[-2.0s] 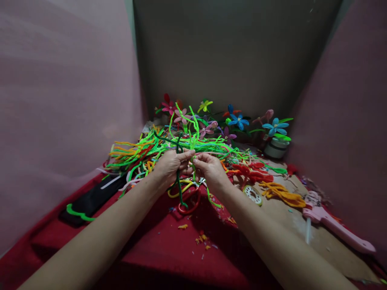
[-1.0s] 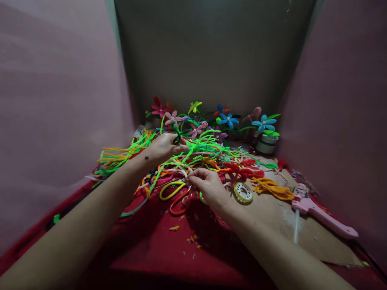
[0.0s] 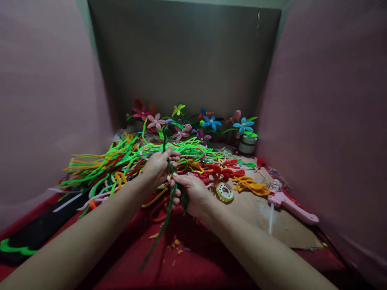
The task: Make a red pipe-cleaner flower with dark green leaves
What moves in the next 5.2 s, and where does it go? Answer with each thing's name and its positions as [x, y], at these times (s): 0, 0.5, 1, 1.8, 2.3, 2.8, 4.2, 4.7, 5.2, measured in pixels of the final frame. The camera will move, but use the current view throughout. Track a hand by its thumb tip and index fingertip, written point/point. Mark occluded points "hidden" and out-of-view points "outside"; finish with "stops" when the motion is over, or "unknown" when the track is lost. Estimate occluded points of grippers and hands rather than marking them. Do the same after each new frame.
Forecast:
dark green pipe cleaners: [172, 179] [179, 174] [182, 178] [184, 183] [171, 172] [167, 170] [158, 145] [155, 146] [159, 154]
left hand: [174, 147]/[178, 155] [177, 158]/[180, 155] [178, 164]/[176, 171] [187, 173]/[186, 176] [169, 157]/[169, 159] [166, 154]/[164, 158] [182, 171]/[182, 180] [190, 181]/[185, 188] [185, 177]/[185, 180]
right hand: [171, 175]/[171, 184] [177, 172]/[177, 182] [179, 182]/[174, 188] [185, 185]/[176, 189] [181, 194]/[175, 197] [177, 199]/[177, 205] [182, 198]/[188, 200] [182, 199]/[180, 199] [181, 198]/[180, 202]

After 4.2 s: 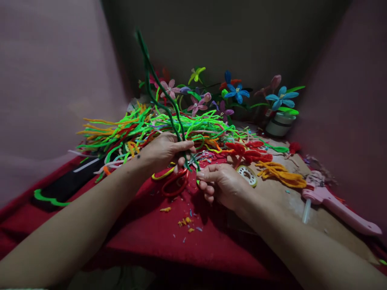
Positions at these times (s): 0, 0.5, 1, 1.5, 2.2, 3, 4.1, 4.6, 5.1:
dark green pipe cleaners: [169, 109] [166, 111] [171, 122] [176, 142] [161, 155] [179, 132] [209, 150] [204, 156] [205, 155]
left hand: [198, 146]/[197, 155] [207, 158]/[200, 165] [200, 153]/[200, 157] [171, 127]/[174, 129] [144, 112]/[143, 113] [187, 141]/[190, 144] [205, 157]/[200, 164] [203, 161]/[205, 157] [202, 159]/[202, 158]
right hand: [196, 176]/[203, 179] [196, 176]/[194, 177] [195, 175]/[193, 179] [191, 187]/[200, 193] [188, 203]/[196, 208] [191, 181]/[200, 187] [210, 149]/[211, 156] [205, 156]/[209, 161] [208, 158]/[205, 150]

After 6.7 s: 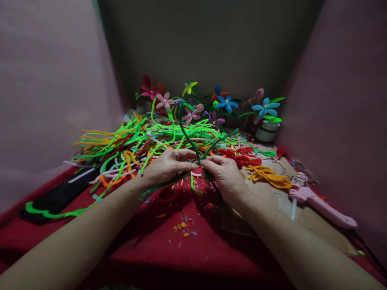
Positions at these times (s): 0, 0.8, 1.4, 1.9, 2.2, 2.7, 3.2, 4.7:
dark green pipe cleaners: [199, 161] [200, 172] [200, 179] [200, 165] [198, 166] [198, 162] [197, 163] [192, 158]
left hand: [200, 166]/[200, 159] [192, 168]/[193, 169] [195, 171]/[194, 172] [197, 167]/[202, 163] [196, 166]/[197, 167] [197, 164]/[198, 163] [201, 164]/[200, 167] [194, 158]/[192, 142]
right hand: [200, 161]/[203, 170] [201, 165]/[198, 168] [195, 179]/[194, 170] [199, 175]/[197, 170] [197, 176]/[194, 174] [199, 161]/[202, 172] [194, 171]/[189, 182] [195, 161]/[205, 179]

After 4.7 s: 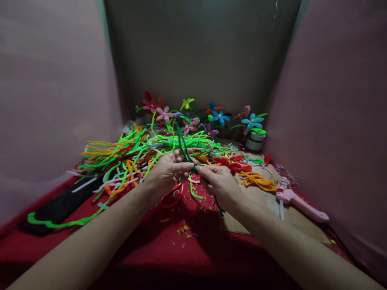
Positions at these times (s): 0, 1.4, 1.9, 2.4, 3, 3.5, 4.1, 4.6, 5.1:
dark green pipe cleaners: [193, 166] [191, 175] [188, 175] [204, 177] [190, 164] [188, 164] [196, 166] [200, 165] [202, 164]
left hand: [195, 166]/[193, 152] [179, 150]/[182, 152] [159, 142]/[161, 142] [190, 173]/[185, 181] [192, 160]/[196, 162] [193, 162]/[195, 161] [196, 164]/[193, 167] [199, 166]/[200, 163] [194, 168]/[201, 169]
right hand: [196, 168]/[205, 183] [196, 190]/[194, 197] [203, 195]/[203, 203] [210, 182]/[209, 191] [187, 179]/[190, 175] [188, 172]/[189, 173] [200, 171]/[201, 179] [202, 170]/[203, 175] [200, 170]/[203, 178]

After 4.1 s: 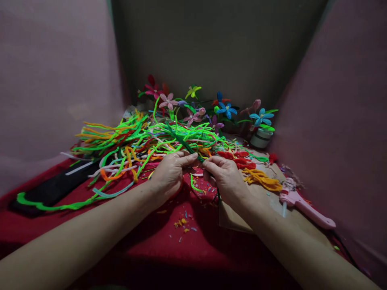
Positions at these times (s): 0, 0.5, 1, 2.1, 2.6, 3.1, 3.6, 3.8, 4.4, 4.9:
dark green pipe cleaners: [200, 158] [204, 157] [206, 156] [204, 160] [195, 157] [191, 164] [189, 167] [187, 168] [183, 155] [194, 157]
left hand: [200, 156]/[196, 158] [203, 158]/[204, 155] [198, 159]/[205, 161] [203, 164]/[202, 165] [199, 152]/[197, 152] [201, 166]/[202, 169] [206, 171]/[205, 171] [202, 173]/[203, 174] [199, 167]/[203, 171] [197, 165]/[195, 172]
right hand: [203, 164]/[204, 172] [206, 162]/[207, 168] [204, 163]/[206, 171] [205, 168]/[207, 174] [200, 164]/[201, 165] [203, 166]/[203, 166] [205, 171]/[206, 170] [203, 173]/[206, 174] [203, 170]/[210, 171] [200, 168]/[205, 171]

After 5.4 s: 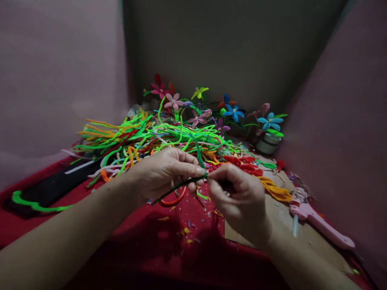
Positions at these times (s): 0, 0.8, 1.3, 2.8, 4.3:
dark green pipe cleaners: [203, 172] [206, 175] [205, 160] [200, 188] [207, 188]
left hand: [205, 172]/[198, 178] [208, 178]/[200, 185] [208, 168]/[199, 176] [200, 170]/[194, 157] [199, 157]/[195, 163]
right hand: [210, 179]/[210, 186] [210, 180]/[212, 186] [208, 173]/[206, 176] [203, 167]/[200, 173] [193, 174]/[193, 181]

